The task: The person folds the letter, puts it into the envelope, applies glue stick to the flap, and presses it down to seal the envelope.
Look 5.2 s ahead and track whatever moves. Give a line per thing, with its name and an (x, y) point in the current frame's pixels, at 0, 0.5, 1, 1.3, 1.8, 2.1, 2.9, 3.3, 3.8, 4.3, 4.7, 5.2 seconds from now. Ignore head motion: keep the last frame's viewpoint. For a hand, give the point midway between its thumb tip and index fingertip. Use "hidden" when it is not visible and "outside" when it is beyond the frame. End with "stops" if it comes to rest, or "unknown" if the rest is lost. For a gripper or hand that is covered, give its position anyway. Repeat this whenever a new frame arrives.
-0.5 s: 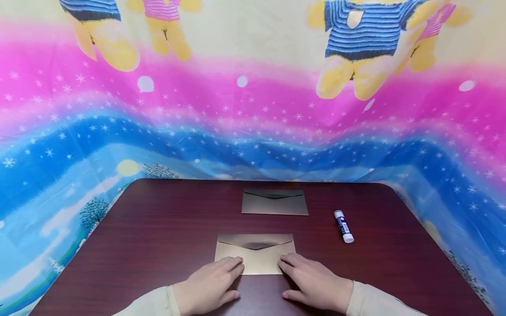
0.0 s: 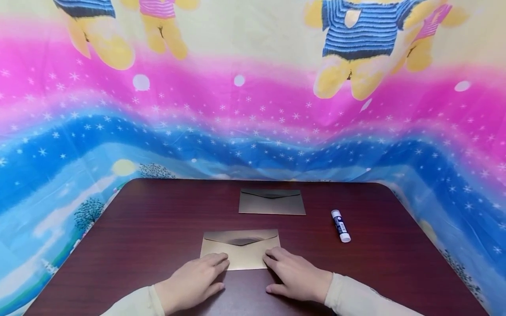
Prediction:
gold paper envelope: (240, 249) (227, 244) (210, 238) (202, 234) (198, 225) (200, 217) (206, 203) (208, 200) stops
left hand: (228, 274) (215, 265) (205, 256) (199, 251) (195, 241) (199, 231) (205, 215) (206, 212) stops
right hand: (267, 273) (251, 267) (232, 262) (223, 259) (217, 248) (218, 238) (219, 222) (219, 217) (219, 213) (222, 209) (228, 207) unknown

